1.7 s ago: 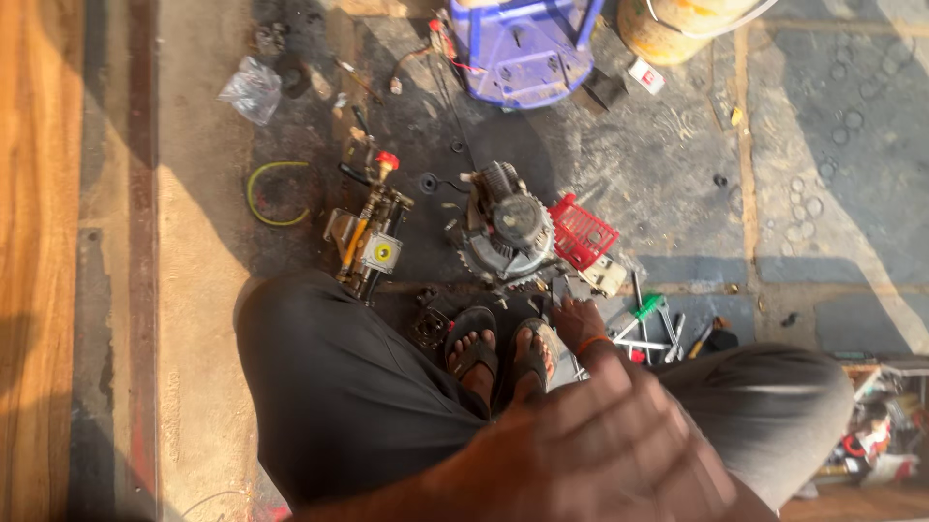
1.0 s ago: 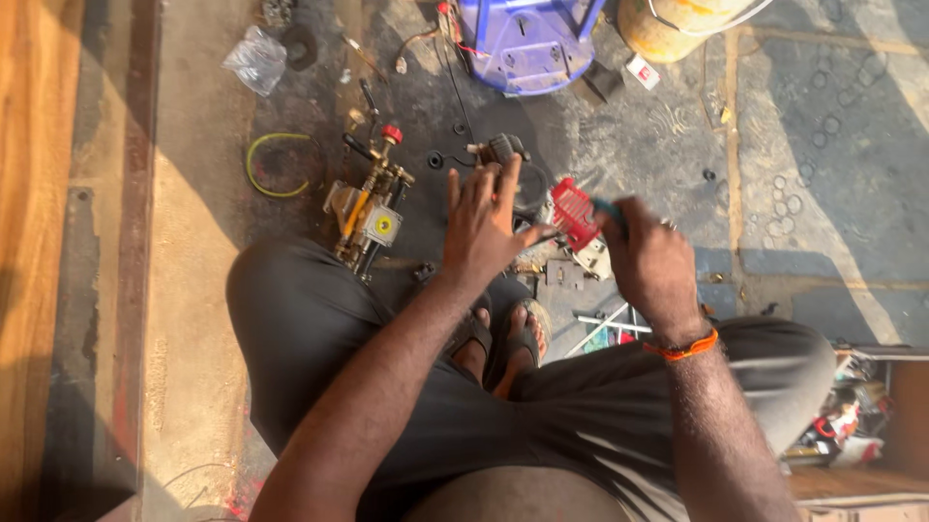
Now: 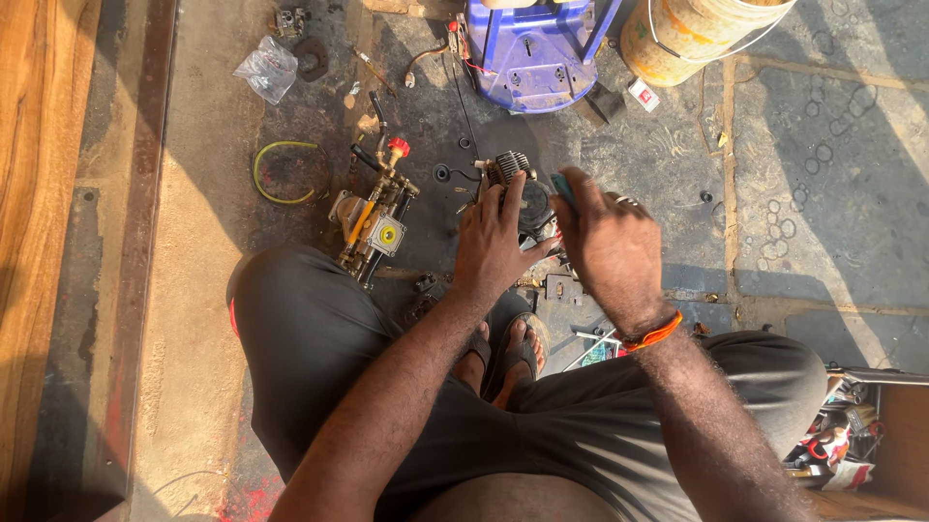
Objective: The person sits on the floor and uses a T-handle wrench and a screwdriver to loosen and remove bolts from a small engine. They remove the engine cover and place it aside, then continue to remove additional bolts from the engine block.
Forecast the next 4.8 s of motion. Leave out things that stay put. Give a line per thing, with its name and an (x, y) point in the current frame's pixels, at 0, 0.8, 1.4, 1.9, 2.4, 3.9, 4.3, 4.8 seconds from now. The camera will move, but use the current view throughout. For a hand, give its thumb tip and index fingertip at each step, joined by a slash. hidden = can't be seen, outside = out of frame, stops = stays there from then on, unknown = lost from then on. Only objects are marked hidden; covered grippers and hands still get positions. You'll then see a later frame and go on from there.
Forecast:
teal T-handle wrench: (560, 187) (527, 215) (521, 207) (545, 229) (546, 212) (531, 178) (530, 183) (535, 187)
left hand: (557, 245)/(516, 170) (557, 253)/(519, 177) (546, 242)/(516, 183) (528, 234)/(522, 203) (527, 217)/(530, 211) (534, 203)/(521, 204) (523, 206)/(525, 198) (521, 212)/(514, 203)
right hand: (557, 198)/(571, 176) (507, 235)/(530, 200) (540, 228)/(526, 196) (537, 236)/(536, 197) (562, 196)/(540, 179) (556, 198)/(558, 180) (540, 208)/(544, 180) (518, 211)/(531, 189)

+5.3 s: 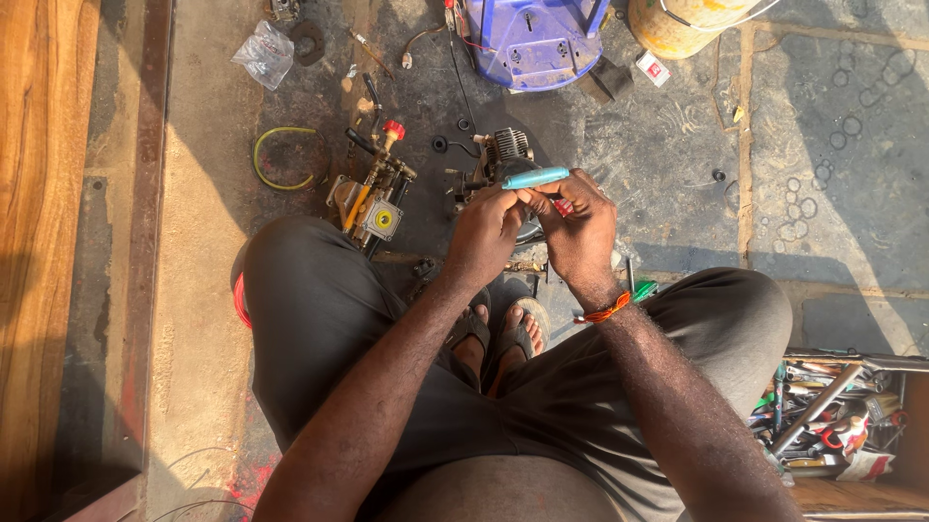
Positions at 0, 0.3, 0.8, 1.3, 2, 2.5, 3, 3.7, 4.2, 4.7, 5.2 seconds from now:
teal T-handle wrench: (534, 180) (535, 179) (530, 180) (535, 179) (536, 177) (522, 180) (507, 183) (506, 186) (505, 189) (534, 139) hidden
left hand: (515, 209)/(520, 201) (515, 209)/(518, 195) (517, 204)/(512, 192) (516, 210)/(522, 196) (526, 206)/(521, 202) (521, 207)/(515, 191) (517, 214)/(518, 183) (519, 215)/(511, 173) (530, 217)/(510, 166) stops
right hand: (520, 196)/(528, 186) (525, 197)/(527, 185) (518, 202)/(533, 186) (521, 198)/(535, 191) (543, 204)/(569, 158) (522, 192)/(531, 135) (525, 189)/(493, 179) (511, 177)/(527, 136) (536, 176)/(503, 173) (529, 181)/(515, 149) (529, 178)/(521, 129)

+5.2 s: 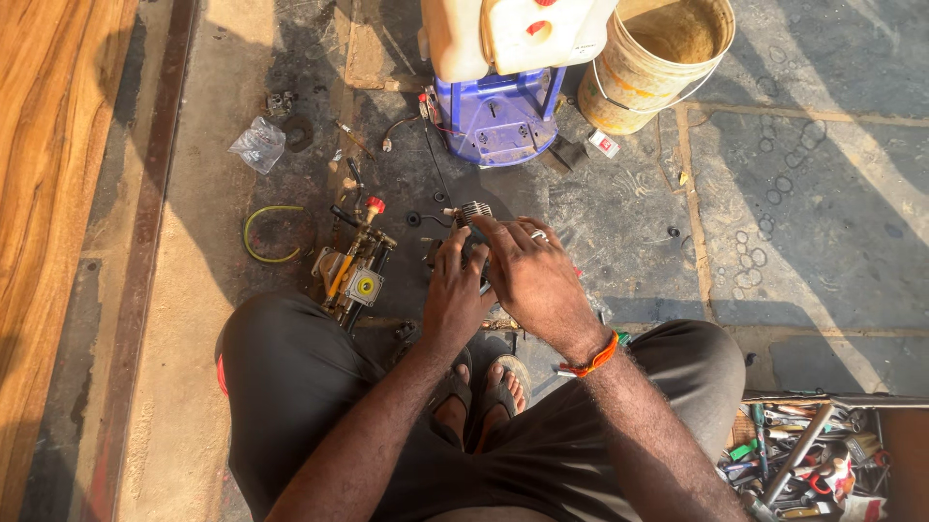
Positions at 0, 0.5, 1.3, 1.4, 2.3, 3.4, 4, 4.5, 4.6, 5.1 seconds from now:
right hand: (489, 258)/(479, 218) (491, 265)/(480, 242) (480, 267)/(473, 253) (472, 265)/(481, 245) (484, 254)/(466, 259) (473, 259)/(464, 230) (497, 248)/(464, 239) (469, 260)/(479, 220) (479, 257)/(481, 208) (478, 254)/(464, 242)

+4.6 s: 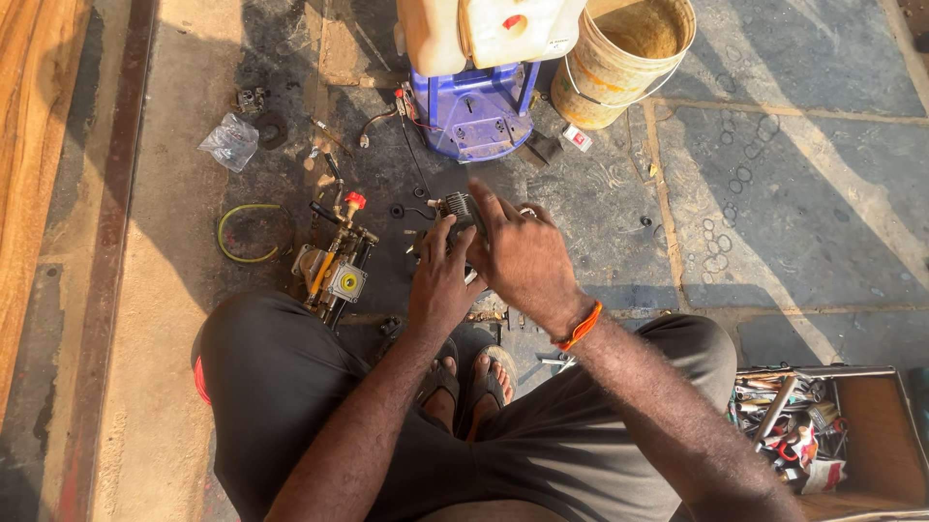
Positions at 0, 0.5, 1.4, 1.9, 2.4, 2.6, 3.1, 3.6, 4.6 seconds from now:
teal T-handle wrench: hidden hidden (457, 234) (464, 233) (469, 225) stops
left hand: (490, 274)/(467, 227) (487, 272)/(468, 226) (488, 271)/(464, 227) (489, 271)/(465, 236) (469, 251)/(468, 229) (472, 253)/(477, 239) (478, 248)/(469, 245) (468, 248)/(473, 239) (471, 252)/(476, 239)
right hand: (476, 239)/(476, 191) (476, 235)/(462, 224) (478, 241)/(454, 216) (484, 245)/(461, 217) (485, 237)/(484, 187) (498, 231)/(496, 199) (495, 250)/(492, 230) (475, 261)/(480, 245) (474, 261)/(470, 243)

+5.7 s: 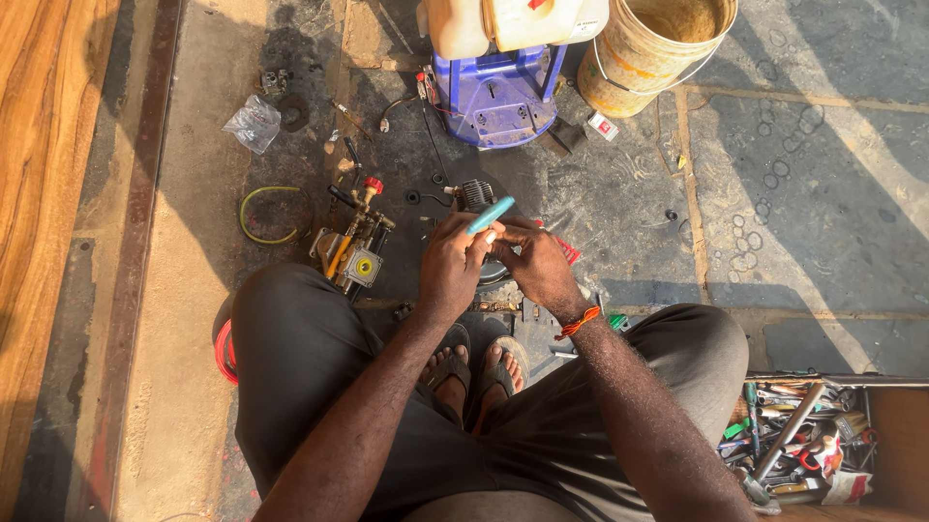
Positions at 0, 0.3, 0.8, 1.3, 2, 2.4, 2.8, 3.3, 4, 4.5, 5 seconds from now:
teal T-handle wrench: (491, 218) (491, 217) (486, 215) (493, 214) (491, 217) (484, 214) (485, 215) (484, 209) (489, 211) (498, 200) (512, 202)
left hand: (486, 237)/(494, 228) (494, 231)/(484, 231) (488, 230)/(496, 219) (495, 228)/(484, 229) (490, 232)/(481, 225) (490, 229)/(494, 215) (493, 230)/(486, 223) (489, 227)/(493, 217) (488, 228)/(495, 219) (496, 228)/(487, 212) (498, 256)/(480, 236)

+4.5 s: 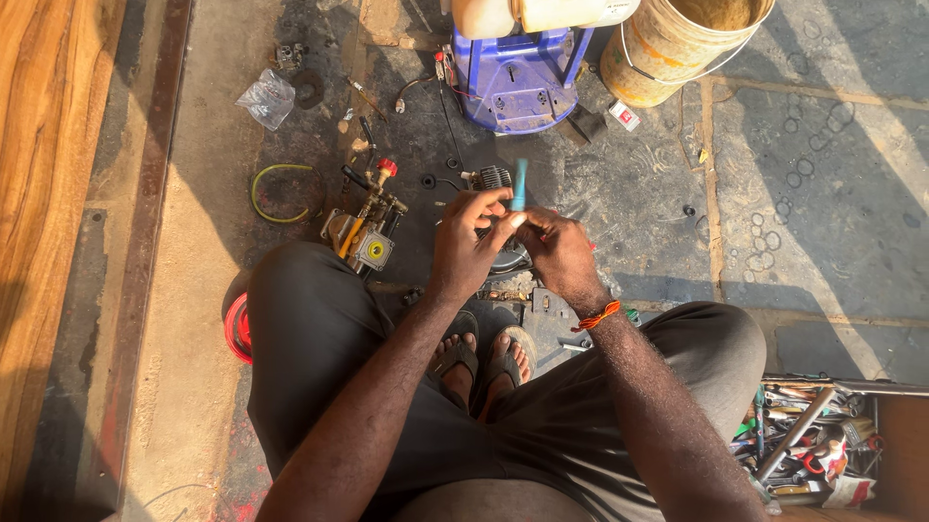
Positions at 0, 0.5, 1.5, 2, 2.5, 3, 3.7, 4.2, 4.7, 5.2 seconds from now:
teal T-handle wrench: (520, 188) (534, 192) (597, 197) (597, 200) (584, 201) (580, 189) (583, 197) (586, 195) (584, 197) (595, 229)
small finned metal engine: (495, 216) (495, 216) (495, 216) (495, 216) (495, 216) (495, 216) (498, 222) (501, 222) (497, 235) (496, 233)
left hand: (517, 218)/(509, 200) (516, 246)/(499, 224) (508, 272)/(500, 258) (495, 271)/(499, 247) (497, 270)/(490, 262) (393, 302)/(387, 305) (518, 238)/(488, 181) (523, 235)/(493, 188) (543, 220)/(497, 177) (474, 233)/(457, 208)
right hand: (511, 231)/(508, 216) (521, 225)/(516, 215) (578, 228)/(572, 222) (583, 233)/(577, 225) (581, 233)/(572, 224) (576, 224)/(569, 216) (579, 228)/(569, 220) (579, 228)/(569, 220) (577, 226)/(571, 219) (569, 225)/(572, 211)

